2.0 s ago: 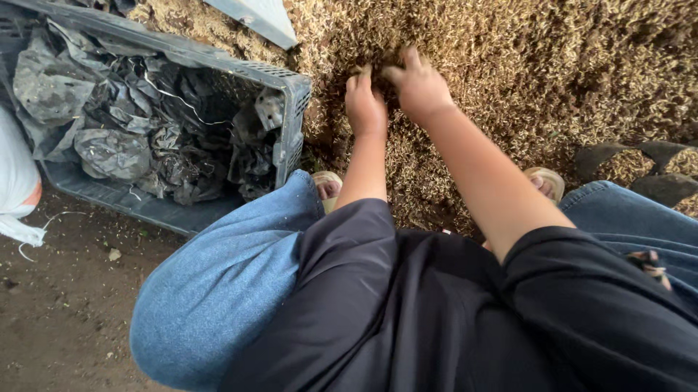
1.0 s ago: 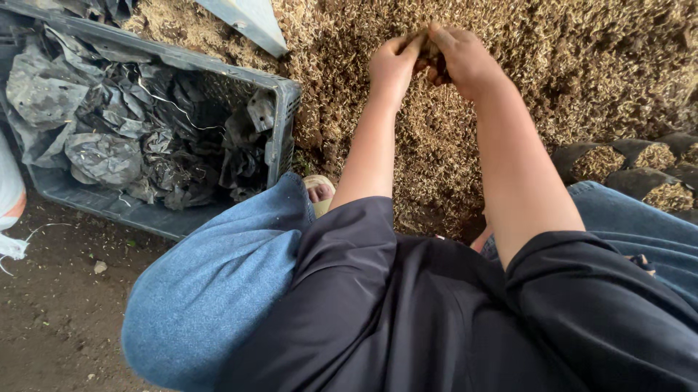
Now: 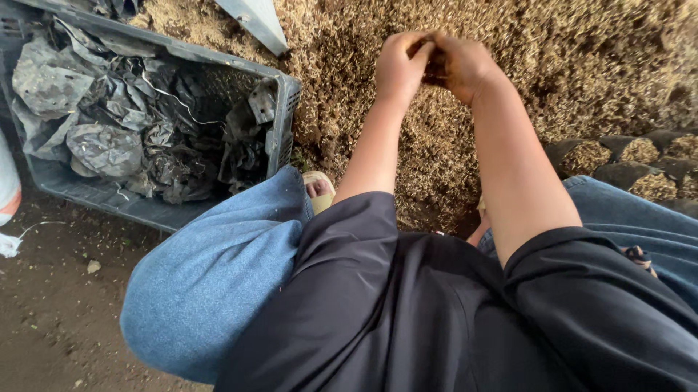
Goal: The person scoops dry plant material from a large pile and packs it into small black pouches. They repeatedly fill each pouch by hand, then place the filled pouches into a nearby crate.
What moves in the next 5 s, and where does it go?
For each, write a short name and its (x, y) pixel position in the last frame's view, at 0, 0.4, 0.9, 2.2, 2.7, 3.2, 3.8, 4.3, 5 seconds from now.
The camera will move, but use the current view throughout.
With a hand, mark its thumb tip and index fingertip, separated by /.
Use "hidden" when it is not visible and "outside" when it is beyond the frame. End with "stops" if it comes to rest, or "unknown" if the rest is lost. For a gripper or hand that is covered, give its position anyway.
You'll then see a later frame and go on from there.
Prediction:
soil and rice husk mix: (432, 63) (419, 53) (436, 84) (436, 84) (436, 84) (450, 27) (456, 10) (425, 41) (410, 119)
left hand: (431, 47)/(428, 41) (410, 31)/(420, 36) (420, 48)/(406, 33) (394, 180)/(390, 185) (390, 109)/(392, 107) (425, 62)/(422, 56) (394, 81)/(382, 67) (381, 61)/(381, 60) (389, 118)/(389, 112)
right hand: (445, 30)/(426, 49) (425, 36)/(421, 31) (450, 34)/(438, 38) (418, 206)/(413, 208) (491, 120)/(474, 100) (450, 41)/(444, 37) (456, 31)/(452, 28) (448, 37)/(444, 33) (419, 126)/(419, 124)

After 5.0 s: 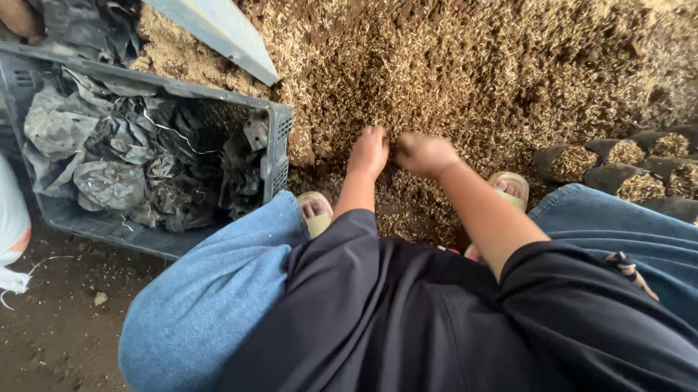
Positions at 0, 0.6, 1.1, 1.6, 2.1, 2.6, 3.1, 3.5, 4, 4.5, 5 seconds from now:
soil and rice husk mix: (397, 144) (422, 68) (427, 62) (411, 65) (434, 77) (405, 63) (395, 42) (407, 45) (461, 67) (445, 36) (508, 28)
left hand: (382, 139)/(382, 133) (396, 54)/(403, 51) (416, 64)/(416, 54) (391, 54)/(402, 63) (405, 225)/(399, 227) (406, 97)/(404, 100) (393, 78)/(372, 48) (388, 56)/(382, 55) (395, 64)/(373, 45) (413, 55)/(392, 32) (417, 60)/(396, 33)
right hand: (411, 145)/(412, 143) (431, 48)/(419, 57) (434, 46)/(416, 52) (425, 51)/(420, 48) (432, 54)/(423, 62) (426, 59)/(420, 37) (411, 24)/(412, 19) (422, 45)/(413, 43) (460, 75)/(463, 62) (451, 33)/(439, 13) (498, 53)/(494, 29)

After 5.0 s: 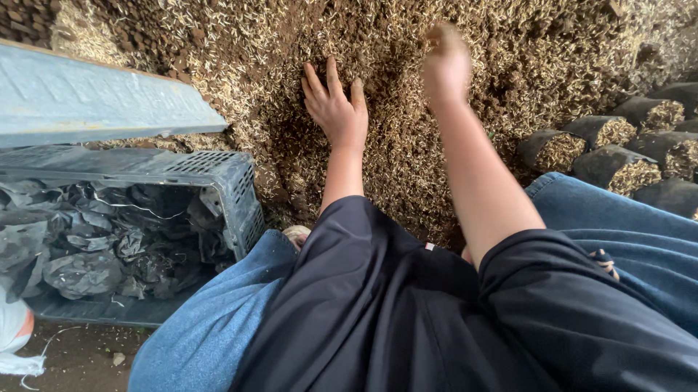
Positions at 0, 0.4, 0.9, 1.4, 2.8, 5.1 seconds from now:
soil and rice husk mix: (434, 41) (463, 65) (354, 49) (338, 59) (344, 60) (353, 68)
left hand: (357, 80)/(329, 58) (359, 80)/(329, 59) (357, 68)/(345, 44) (327, 57)/(342, 63) (343, 61)/(356, 58) (358, 75)/(317, 50)
right hand: (438, 56)/(428, 33) (443, 78)/(475, 59) (368, 11)/(353, 33) (339, 35)/(327, 42) (349, 48)/(337, 38) outside

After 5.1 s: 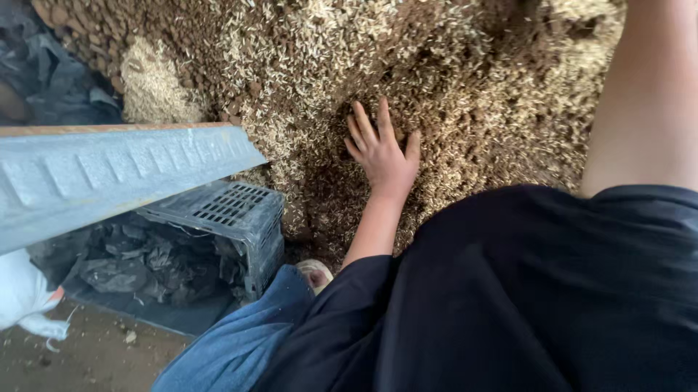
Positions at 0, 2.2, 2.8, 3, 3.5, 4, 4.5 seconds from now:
soil and rice husk mix: (420, 131) (420, 131) (406, 136) (413, 139) (424, 114) (425, 111) (434, 116)
left hand: (419, 130)/(381, 98) (399, 134)/(357, 117) (357, 148)/(322, 148) (369, 145)/(334, 151) (412, 138)/(389, 127) (394, 138)/(359, 142) (430, 127)/(417, 109)
right hand: outside outside (477, 103)/(489, 87) (471, 118)/(496, 108) (457, 122)/(483, 91) (458, 111)/(493, 104) (458, 115)/(465, 96)

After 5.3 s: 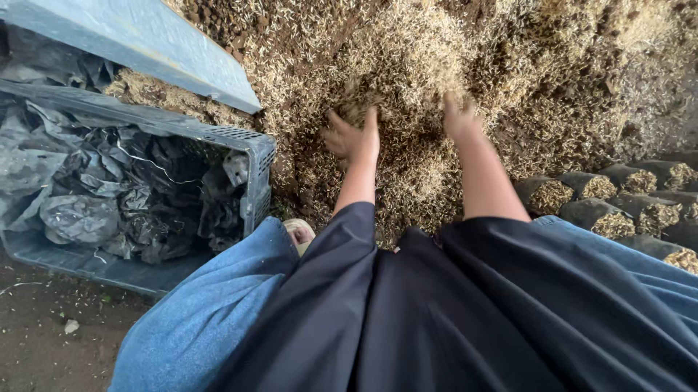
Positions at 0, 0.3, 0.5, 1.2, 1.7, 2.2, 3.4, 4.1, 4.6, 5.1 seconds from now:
soil and rice husk mix: (404, 93) (422, 95) (424, 78) (383, 51) (406, 64) (403, 52) (397, 60) (424, 111) (403, 78) (391, 67)
left hand: (380, 104)/(339, 107) (415, 112)/(391, 99) (402, 95)/(396, 89) (367, 78)/(331, 78) (377, 72)/(339, 83) (395, 69)/(390, 61) (403, 62)/(374, 59) (372, 90)/(335, 88) (378, 94)/(365, 83) (360, 77)/(357, 77)
right hand: (444, 90)/(466, 96) (425, 122)/(444, 108) (438, 96)/(443, 90) (376, 80)/(385, 33) (435, 45)/(467, 49) (417, 57)/(450, 39) (410, 48)/(435, 46) (524, 47)/(538, 41) (422, 67)/(451, 51) (422, 39)/(428, 13)

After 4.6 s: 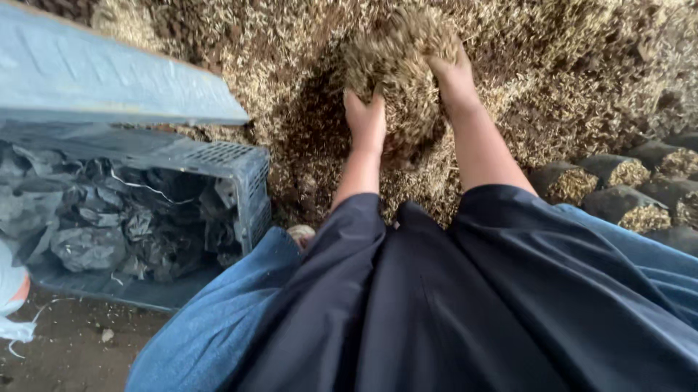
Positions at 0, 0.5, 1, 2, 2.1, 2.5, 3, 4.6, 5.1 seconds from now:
soil and rice husk mix: (401, 71) (384, 66) (391, 97) (394, 83) (394, 82) (382, 55) (407, 104) (435, 46) outside
left hand: (376, 91)/(362, 79) (354, 75)/(351, 75) (366, 81)/(329, 85) (365, 72)/(328, 84) (370, 71)/(336, 78) (386, 65)/(375, 60) (376, 92)/(336, 102) (434, 73)/(403, 17) (429, 79)/(405, 31)
right hand: (421, 58)/(453, 33) (415, 34)/(420, 1) (404, 46)/(430, 36) (410, 32)/(443, 33) (409, 33)/(434, 37) (412, 34)/(419, 7) (447, 66)/(467, 77) unknown

